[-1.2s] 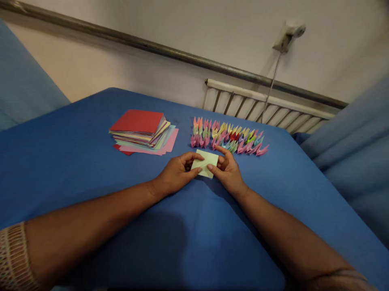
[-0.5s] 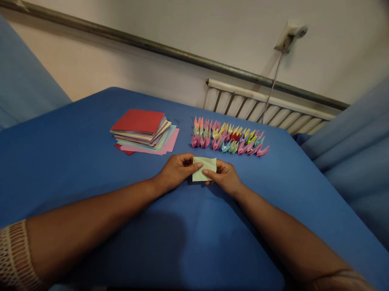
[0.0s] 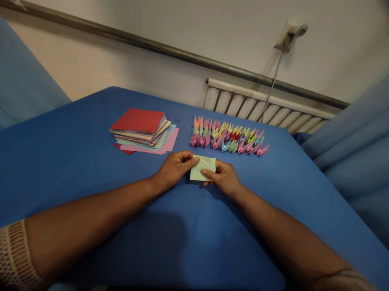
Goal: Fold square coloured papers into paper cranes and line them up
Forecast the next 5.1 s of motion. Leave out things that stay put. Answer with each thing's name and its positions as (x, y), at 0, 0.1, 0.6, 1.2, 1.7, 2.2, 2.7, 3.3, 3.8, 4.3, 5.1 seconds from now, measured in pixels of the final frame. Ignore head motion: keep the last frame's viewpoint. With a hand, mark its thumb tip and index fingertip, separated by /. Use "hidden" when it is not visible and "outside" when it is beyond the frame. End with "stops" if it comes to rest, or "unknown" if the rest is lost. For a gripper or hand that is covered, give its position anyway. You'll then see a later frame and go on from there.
light green folded paper: (203, 168) (202, 168) (203, 168) (200, 172) (202, 171) (201, 169) (200, 168) (202, 168) (203, 169) (200, 171) (194, 176)
left hand: (201, 158)/(197, 166) (200, 157)/(198, 165) (203, 168)/(200, 161) (197, 173)/(197, 168) (202, 183)/(202, 180) (202, 182)/(201, 178) (195, 174)/(198, 172) (198, 181)/(204, 178) (199, 173)/(199, 171) (198, 174)/(204, 165) (200, 176)/(195, 175)
right hand: (200, 171)/(200, 168) (200, 170)/(200, 169) (206, 165)/(208, 162) (205, 175)/(203, 168) (205, 185)/(201, 173) (206, 178)/(205, 177) (205, 173)/(206, 173) (206, 171)/(207, 165) (205, 173)/(209, 166) (203, 176)/(208, 169) (201, 176)/(200, 171)

